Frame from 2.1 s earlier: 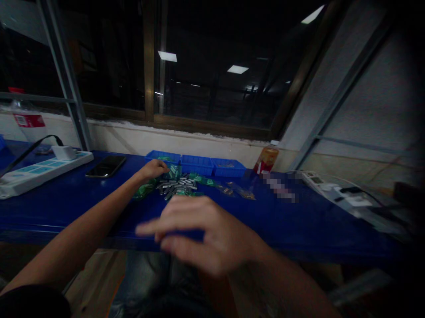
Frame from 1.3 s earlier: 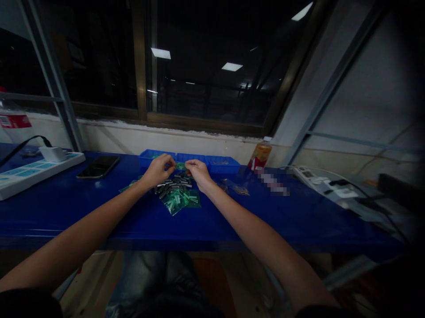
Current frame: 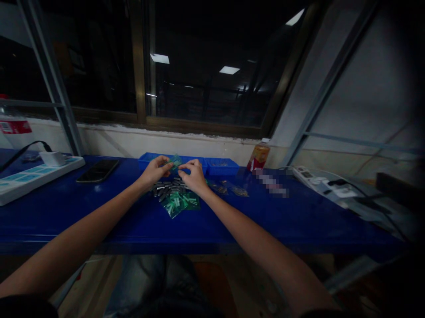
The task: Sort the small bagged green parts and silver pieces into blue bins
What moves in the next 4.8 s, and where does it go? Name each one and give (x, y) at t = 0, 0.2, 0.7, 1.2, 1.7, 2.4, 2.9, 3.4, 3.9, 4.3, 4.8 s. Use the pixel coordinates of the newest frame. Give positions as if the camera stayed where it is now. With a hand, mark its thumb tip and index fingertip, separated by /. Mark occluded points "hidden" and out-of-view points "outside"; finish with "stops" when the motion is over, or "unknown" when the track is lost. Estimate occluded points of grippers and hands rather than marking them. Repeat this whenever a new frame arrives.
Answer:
small bag of green parts: (175, 162) (180, 164) (172, 165) (173, 166) (175, 162) (175, 163) (168, 160) (155, 153) (156, 159) stops
small bag of green parts: (186, 178) (186, 178) (186, 178) (186, 178) (186, 178) (186, 178) (186, 178) (186, 178) (188, 176) (186, 178) (177, 170)
left hand: (174, 163)/(170, 163) (176, 169)/(175, 167) (168, 155)/(173, 169) (171, 159)/(172, 169) (174, 165)/(173, 164) (171, 157)/(175, 170) (164, 159)/(161, 160) (153, 156)/(149, 148) (154, 162)/(154, 157) (156, 162)/(156, 159) (171, 161)/(173, 169)
right hand: (179, 170)/(178, 169) (186, 158)/(182, 171) (178, 169)/(173, 166) (180, 169)/(173, 166) (180, 166)/(176, 166) (182, 166)/(176, 165) (183, 170)/(176, 164) (185, 168)/(181, 166) (189, 180)/(189, 175) (191, 176)/(190, 177) (183, 168)/(180, 169)

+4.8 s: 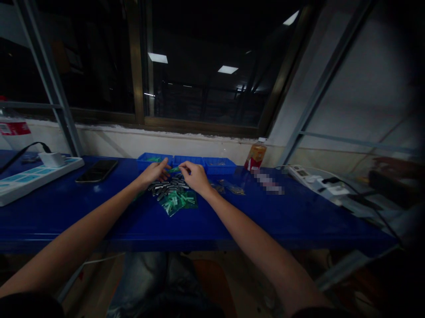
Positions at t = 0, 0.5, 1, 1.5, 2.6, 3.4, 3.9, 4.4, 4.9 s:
small bag of green parts: (174, 170) (173, 166) (178, 164) (173, 163) (178, 167) (183, 166) (180, 166) (173, 165) (183, 168)
left hand: (169, 160)/(171, 169) (171, 166)/(170, 163) (176, 164)/(178, 172) (171, 165)/(168, 163) (173, 165)/(170, 169) (168, 170)/(175, 165) (170, 159)/(171, 166) (172, 164)/(169, 166) (176, 175)/(181, 171)
right hand: (181, 168)/(178, 168) (177, 167)/(177, 173) (180, 167)/(177, 171) (182, 171)/(179, 169) (183, 163)/(184, 165) (186, 166)/(190, 157) (188, 165)/(186, 164) (187, 168)/(181, 167) (185, 164)/(183, 170)

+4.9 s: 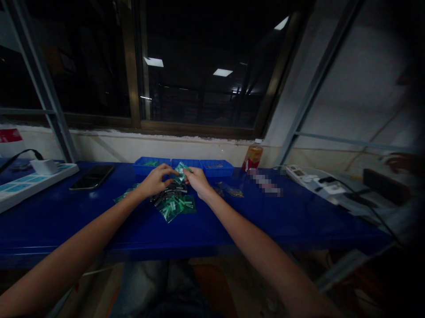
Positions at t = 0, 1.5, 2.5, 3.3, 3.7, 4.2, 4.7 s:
small bag of green parts: (181, 172) (174, 169) (171, 169) (156, 165) stops
small bag of green parts: hidden hidden hidden (141, 188) (140, 189) (145, 180) (168, 177)
left hand: (174, 180)/(179, 175) (168, 162)/(172, 175) (165, 160)/(171, 173) (150, 169)/(149, 171) (146, 188)/(147, 182) (149, 177)/(149, 178) (170, 175)/(169, 172)
right hand: (183, 168)/(181, 175) (182, 172)/(178, 170) (179, 171)/(174, 168) (180, 177)/(174, 176) (179, 179)/(173, 178) (178, 180)/(173, 179) (173, 175)/(176, 179)

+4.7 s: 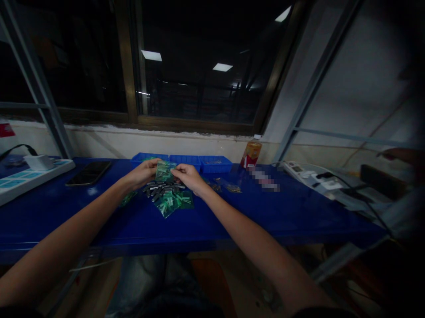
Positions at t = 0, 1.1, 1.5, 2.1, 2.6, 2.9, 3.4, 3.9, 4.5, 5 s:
small bag of green parts: (165, 172) (170, 168) (172, 171) (172, 174) (173, 172) (174, 177) (172, 175) (173, 171) stops
left hand: (167, 170)/(166, 167) (169, 164)/(166, 167) (171, 166)/(169, 166) (171, 171)/(170, 171) (172, 174)/(169, 176) (172, 178)/(172, 179) (170, 174)/(172, 174) (168, 171)/(169, 169) (167, 173)/(171, 174) (171, 168)/(165, 170)
right hand: (171, 170)/(173, 174) (174, 167)/(175, 168) (176, 169)/(178, 172) (173, 170)/(175, 172) (176, 172)/(175, 168) (176, 176)/(177, 179) (176, 174)/(177, 178) (180, 172)/(174, 172) (177, 170)/(178, 159) (177, 168)/(177, 162)

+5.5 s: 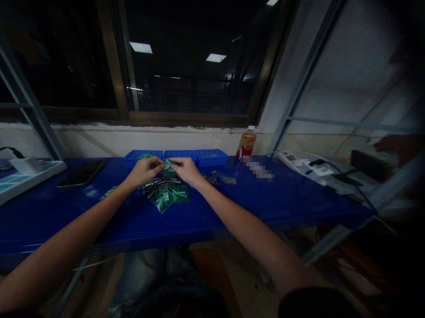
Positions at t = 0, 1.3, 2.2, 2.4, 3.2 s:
small bag of green parts: (169, 167) (166, 170) (150, 149) (146, 141) (147, 156)
left hand: (165, 166)/(164, 167) (162, 170)/(165, 169) (146, 148)/(145, 145) (140, 144)/(142, 140) (158, 171)/(162, 170)
right hand: (171, 166)/(165, 160) (169, 170)/(168, 171) (168, 167)/(165, 163) (172, 165)/(173, 168) (188, 177)/(191, 166)

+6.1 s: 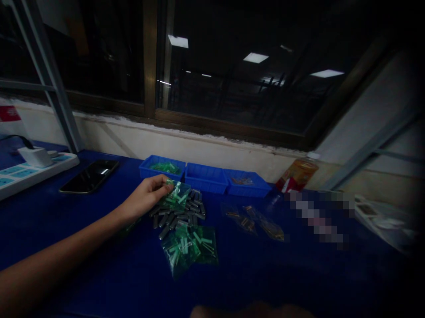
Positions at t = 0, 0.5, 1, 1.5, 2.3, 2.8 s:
small bag of green parts: (178, 194) (180, 201) (181, 200) (203, 197) (196, 206) (194, 201)
left hand: (175, 187)/(170, 191) (178, 190)/(173, 195) (177, 190)/(174, 194) (192, 206)/(203, 205) (190, 200)/(187, 202) (189, 212)/(191, 212)

